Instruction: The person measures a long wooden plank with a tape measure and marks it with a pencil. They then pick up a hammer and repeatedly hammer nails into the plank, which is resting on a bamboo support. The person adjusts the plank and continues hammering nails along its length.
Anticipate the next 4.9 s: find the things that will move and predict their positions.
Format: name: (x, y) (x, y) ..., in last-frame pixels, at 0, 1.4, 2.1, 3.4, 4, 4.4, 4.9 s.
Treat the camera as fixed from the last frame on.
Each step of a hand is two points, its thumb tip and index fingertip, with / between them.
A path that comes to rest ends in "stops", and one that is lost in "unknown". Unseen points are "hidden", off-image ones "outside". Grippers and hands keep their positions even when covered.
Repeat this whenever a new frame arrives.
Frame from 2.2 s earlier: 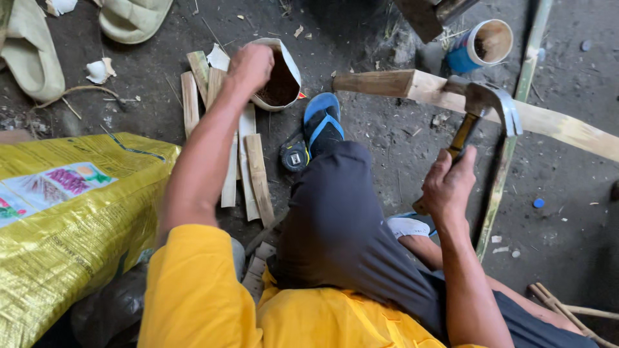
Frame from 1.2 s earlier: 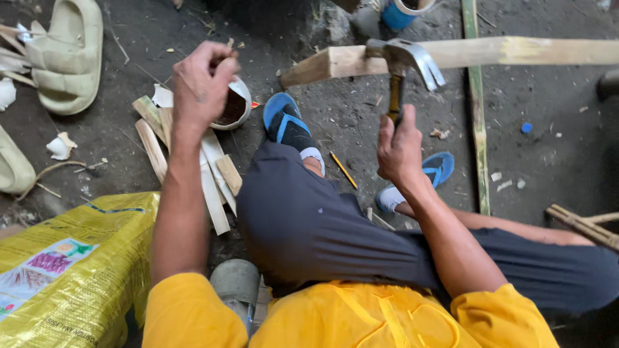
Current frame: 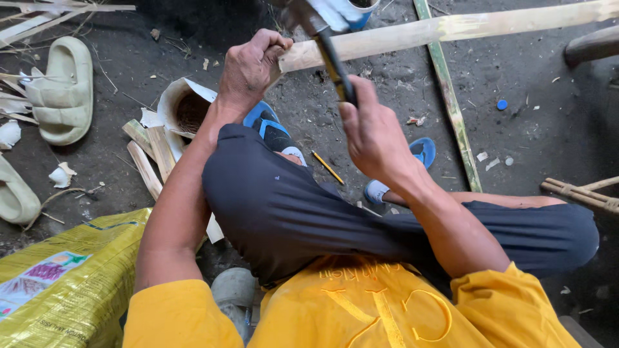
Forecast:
claw hammer with yellow and black handle: (331, 60) (353, 50) (381, 67) (456, 6) (462, 14) (419, 13) (355, 26)
long bamboo plank: (503, 22) (519, 20) (521, 22) (442, 2) (421, 7) (409, 17) (376, 22)
small nail: (287, 46) (281, 59) (282, 59) hidden hidden hidden hidden
left hand: (285, 43)/(283, 38) (303, 77)/(283, 52) (301, 79)/(281, 54) (198, 66)/(182, 50) (159, 122)/(162, 127) (218, 199)/(207, 189) (221, 187)/(205, 181)
right hand: (345, 105)/(348, 80) (363, 105)/(363, 90) (355, 102)/(358, 103) (445, 39)/(454, 3) (447, 36)/(449, 21) (419, 49)/(421, 27) (361, 61)/(363, 28)

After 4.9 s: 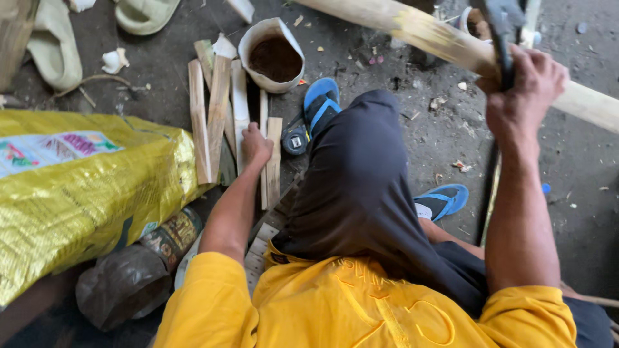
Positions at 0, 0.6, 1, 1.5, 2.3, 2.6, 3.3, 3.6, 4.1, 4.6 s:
claw hammer with yellow and black handle: (503, 53) (540, 58) (522, 50) (510, 57) (501, 64) (497, 64) (487, 52) (484, 52) (488, 51) (532, 56)
long bamboo plank: (484, 60) (542, 58) (547, 60) (528, 80) (521, 84) (515, 81) (492, 69) (486, 64) (508, 70) (552, 85)
short bamboo slat: (239, 8) outside outside outside outside (261, 1) (232, 12) (235, 9) (240, 2) outside
short pale bamboo slat: (263, 150) (385, 69) (436, 53) (447, 53) (439, 60) (432, 63) hidden hidden hidden (433, 60)
left hand: (267, 139)/(255, 126) (356, 84)/(352, 38) (421, 79)/(421, 46) (449, 76)/(467, 30) (448, 82)/(465, 41) (448, 81)/(462, 41) (290, 51)/(291, 45) (295, 58)/(293, 54) (382, 54)/(382, 46) (456, 40)/(455, 36)
right hand: (486, 87)/(510, 58) (513, 75)/(543, 45) (501, 77)/(530, 46) (495, 91)/(518, 58) (486, 94)/(506, 59) (486, 94)/(505, 59) (475, 86)/(490, 56) (476, 84)/(489, 55) (481, 87)/(495, 52) (500, 88)/(534, 56)

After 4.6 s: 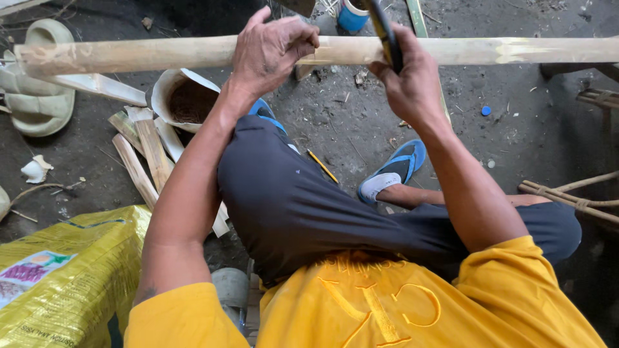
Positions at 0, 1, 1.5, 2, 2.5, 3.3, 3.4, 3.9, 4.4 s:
claw hammer with yellow and black handle: (383, 31) (368, 93) (354, 70) (353, 72) (362, 64) (350, 55) (343, 48) (309, 34) (316, 36)
long bamboo plank: (411, 50) (407, 48) (412, 48) (412, 46) (414, 48) (402, 35) (397, 44) (350, 60) (359, 57)
short bamboo slat: (97, 86) (98, 83) (103, 86) (105, 86) (105, 92) (96, 91) (92, 98) (79, 102) (95, 95)
left hand: (311, 45)/(309, 42) (313, 45)/(315, 39) (316, 66)/(314, 29) (316, 67)/(314, 28) (306, 69)/(305, 25) (305, 54)/outside (303, 60)/outside (181, 118)/(176, 118) (193, 123)/(193, 120)
right hand: (373, 68)/(385, 30) (370, 121)/(372, 83) (363, 111)/(372, 78) (356, 111)/(362, 76) (372, 121)/(382, 94) (351, 95)/(360, 77) (344, 81)/(356, 50) (311, 65)/(320, 57) (315, 66)/(323, 58)

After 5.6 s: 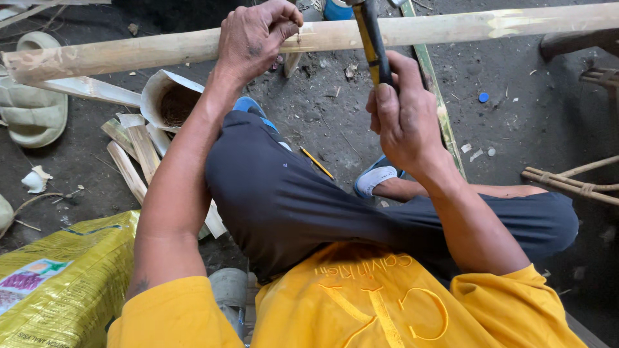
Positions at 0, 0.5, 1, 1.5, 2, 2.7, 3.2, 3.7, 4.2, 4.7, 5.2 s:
claw hammer with yellow and black handle: (372, 43) (354, 49) (396, 53) (431, 73) (333, 68) (390, 78) (561, 116) (441, 48) (391, 43) (394, 34) (386, 31)
long bamboo plank: (411, 31) (409, 32) (380, 33) (397, 37) (395, 39) (403, 42) outside (432, 15) (357, 45) (352, 44) (346, 38)
short bamboo slat: (92, 89) (92, 90) (88, 93) (84, 93) (82, 96) (117, 94) (160, 120) (78, 50) hidden hidden hidden
short pale bamboo slat: (291, 64) (290, 65) (287, 66) (286, 70) (284, 71) (302, 71) (278, 63) (295, 46) hidden hidden hidden
left hand: (298, 26)/(298, 21) (299, 25)/(299, 22) (296, 27)/(297, 22) (274, 18)/outside (273, 21)/outside (291, 67)/(297, 19) (222, 33)/outside (240, 47)/outside (165, 92)/(162, 87) (197, 117)/(198, 114) (207, 118)/(209, 120)
right hand: (385, 87)/(382, 61) (368, 91)/(373, 69) (376, 93)/(383, 69) (379, 92)/(388, 78) (354, 85)/(359, 81) (377, 91)/(388, 82) (530, 99)/(532, 112) (436, 72)/(458, 28) (389, 67)/(388, 42) (402, 60)/(395, 36) (389, 55)/(383, 30)

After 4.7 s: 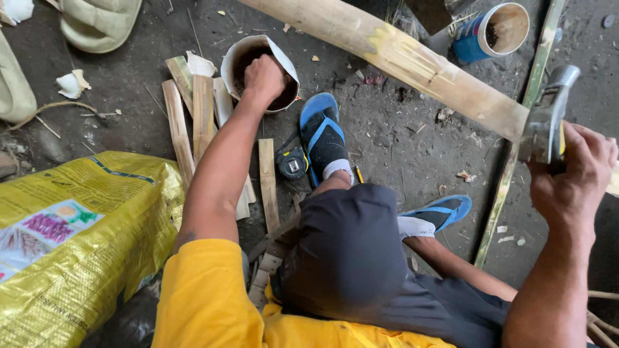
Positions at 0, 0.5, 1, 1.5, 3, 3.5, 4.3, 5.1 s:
claw hammer with yellow and black handle: (553, 135) (551, 131) (548, 133) (553, 129) (540, 121) (595, 150) outside (587, 133)
long bamboo plank: (498, 112) (500, 107) (497, 115) (508, 115) (577, 130) (586, 133) (573, 116) (560, 102)
short bamboo slat: hidden hidden hidden hidden (217, 3) outside outside outside
short pale bamboo slat: hidden hidden hidden hidden (439, 86) (436, 81) (431, 74) hidden
small nail: hidden hidden hidden hidden hidden (469, 63) (463, 51) hidden
left hand: (276, 75)/(277, 72) (283, 78)/(283, 79) (283, 79)/(282, 76) (369, 101)/(366, 88) (486, 51)/(481, 43) (476, 54)/(476, 50) (454, 11)/(466, 4) (447, 70)/(468, 18)
right hand: (540, 162)/(556, 140) (535, 153)/(551, 130) (533, 148)/(553, 124) (535, 146)/(563, 118) (511, 175)/(578, 122) (525, 170)/(602, 128) (542, 167)/(618, 122) (540, 150)/(584, 122)

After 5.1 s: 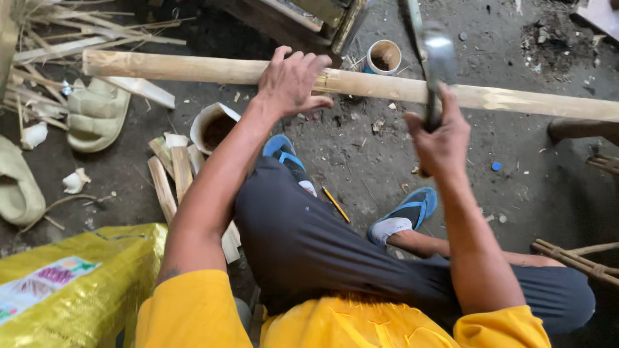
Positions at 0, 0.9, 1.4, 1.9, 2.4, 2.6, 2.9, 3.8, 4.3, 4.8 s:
claw hammer with yellow and black handle: (432, 102) (465, 122) (458, 111) (459, 110) (468, 113) (462, 115) (460, 115) (488, 100) (442, 110) (422, 126)
long bamboo plank: (406, 90) (409, 111) (396, 89) (391, 83) (402, 91) (402, 99) (404, 105) (329, 65) (363, 91) (341, 88)
short bamboo slat: (140, 88) hidden hidden hidden hidden hidden hidden (192, 62) hidden hidden
short pale bamboo slat: hidden (250, 106) (252, 102) (253, 98) (255, 95) (253, 93) (253, 97) (277, 71) (313, 92) hidden
short brown bamboo slat: (181, 172) (181, 172) (181, 172) (181, 172) (181, 172) (191, 188) (192, 192) (375, 114) (418, 120) (416, 122)
short light bamboo slat: (161, 189) (161, 189) (161, 189) (161, 189) (168, 201) (175, 205) stops
left hand: (331, 95)/(325, 62) (208, 137)/(207, 134) (258, 229)/(235, 218) (207, 218)/(182, 209) (175, 222)/(161, 208) (209, 212)/(180, 196) (211, 202)/(192, 195) (382, 138)/(382, 108) (411, 147)/(429, 102) (409, 149)/(429, 110)
right hand: (413, 123)/(427, 96) (448, 141)/(457, 129) (448, 126)/(457, 123) (453, 125)/(465, 126) (457, 132)/(467, 118) (450, 134)/(458, 120) (458, 135)/(463, 123) (478, 126)/(490, 94) (438, 131)/(447, 110) (408, 139)/(412, 128)

